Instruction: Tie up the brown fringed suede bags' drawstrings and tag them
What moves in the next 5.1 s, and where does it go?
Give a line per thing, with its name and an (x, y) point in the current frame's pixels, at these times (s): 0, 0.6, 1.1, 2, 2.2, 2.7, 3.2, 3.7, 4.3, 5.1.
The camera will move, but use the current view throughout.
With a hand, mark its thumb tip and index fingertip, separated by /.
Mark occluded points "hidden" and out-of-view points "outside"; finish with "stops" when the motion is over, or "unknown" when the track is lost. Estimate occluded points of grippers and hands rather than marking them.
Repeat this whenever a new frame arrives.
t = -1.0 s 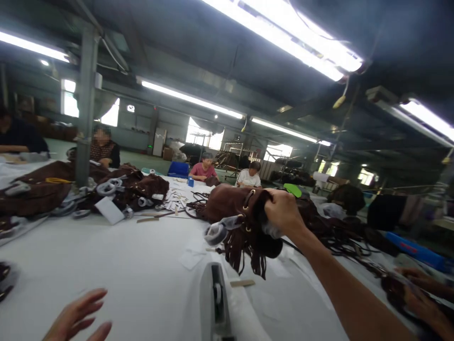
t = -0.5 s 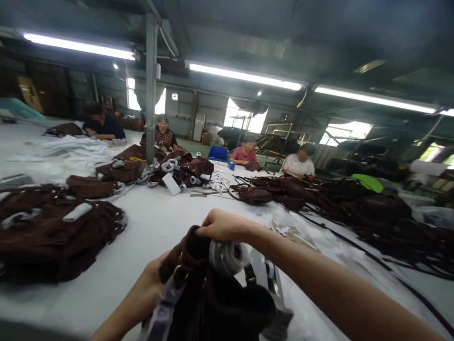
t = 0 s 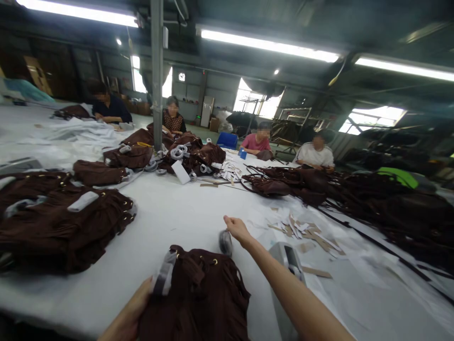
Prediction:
brown fringed suede drawstring bag: (197, 303) (212, 296) (207, 314) (218, 284) (214, 280) (216, 271) (217, 306) (211, 306) (212, 299) (210, 302)
left hand: (172, 278)/(178, 276) (187, 279)/(192, 273) (159, 312)/(165, 322) (184, 281)/(199, 286) (179, 277)/(191, 272) (202, 282)/(206, 289) outside outside (204, 277)/(211, 274) (208, 255)/(208, 250)
right hand: (224, 213)/(224, 226) (239, 299)/(229, 293) (247, 303)/(247, 290) (249, 292)/(235, 289) (246, 293)/(242, 287) (226, 319)/(222, 310) outside (217, 332)/(217, 296) (225, 288)/(226, 270) (204, 299)/(202, 277)

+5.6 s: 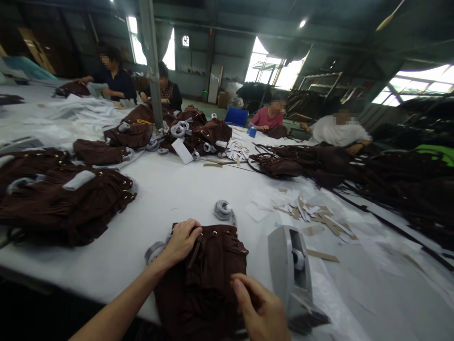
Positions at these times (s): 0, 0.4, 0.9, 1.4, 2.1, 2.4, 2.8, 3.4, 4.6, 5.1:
brown fringed suede drawstring bag: (204, 281) (207, 282) (204, 281) (201, 290) (201, 292) (205, 290) (206, 288) (208, 294) (199, 283) (201, 280)
left hand: (200, 226)/(202, 230) (197, 242)/(200, 231) (188, 284)/(199, 279) (135, 264)/(151, 269) (188, 226)/(192, 219) (218, 236)/(211, 244) (211, 230)/(208, 239) (198, 234)/(198, 234) (215, 252)/(214, 265) (215, 253)/(216, 265)
right hand: (231, 271)/(225, 273) (205, 251)/(202, 262) (221, 246)/(219, 259) (215, 257)/(215, 273) (214, 259)/(217, 276) (215, 261)/(218, 281) (218, 269)/(222, 291) (218, 271)/(218, 289) (196, 240)/(205, 243) (202, 230)/(209, 238)

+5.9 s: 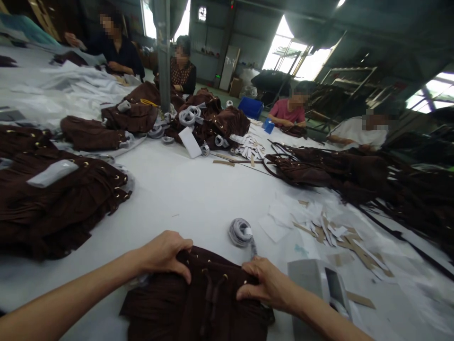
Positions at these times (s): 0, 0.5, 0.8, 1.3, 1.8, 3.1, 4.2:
brown fringed suede drawstring bag: (202, 311) (206, 302) (204, 320) outside outside outside outside
left hand: (191, 281)/(183, 257) (184, 266)/(184, 256) (188, 261)/(189, 251) (225, 288)/(216, 298) (240, 313)/(227, 322) (217, 285)/(232, 309) (233, 316)/(226, 323)
right hand: (237, 294)/(253, 287) (241, 287)/(252, 284) (254, 290)/(254, 272) (223, 304)/(218, 322) (233, 317)/(231, 320) (248, 291)/(237, 302) (216, 286)/(223, 301)

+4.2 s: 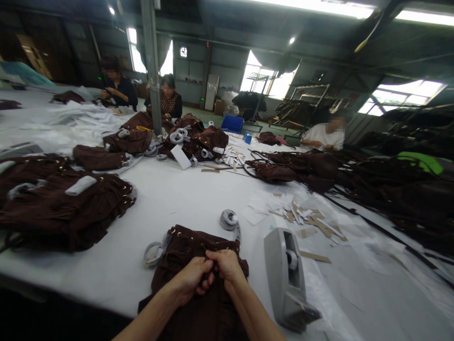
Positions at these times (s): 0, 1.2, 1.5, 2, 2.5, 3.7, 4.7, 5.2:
brown fringed suede drawstring bag: (199, 289) (197, 293) (195, 291) (196, 291) (199, 282) (201, 267) (201, 300) (200, 297)
small white wrapping paper: hidden hidden hidden hidden hidden (246, 238) (217, 274) (212, 274)
left hand: (217, 258)/(215, 268) (217, 260)/(215, 272) (212, 256)/(214, 268) (211, 259)/(218, 271) (216, 267)/(217, 274) (213, 267)/(217, 274) (217, 273)/(214, 292) (197, 264)/(195, 276)
right hand: (207, 250)/(213, 258) (205, 253)/(211, 259) (207, 247)/(213, 256) (218, 262)/(216, 271) (214, 271)/(214, 271) (254, 227)/(253, 232) (222, 276)/(214, 283) (214, 276)/(214, 268)

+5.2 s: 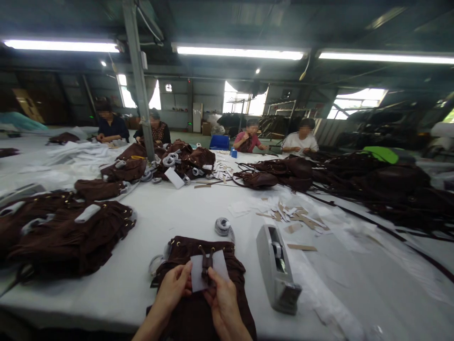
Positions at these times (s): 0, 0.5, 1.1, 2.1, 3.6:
small white wrapping paper: (209, 269) (210, 267) (204, 268) (200, 267) (201, 262)
left hand: (194, 261)/(195, 275) (206, 255)/(209, 262) (209, 261)/(208, 266) (206, 256)/(206, 264) unknown
right hand: (209, 268)/(210, 265) (209, 270)/(211, 268) (211, 278)/(205, 269) (210, 280)/(203, 269) (199, 255)/(204, 266)

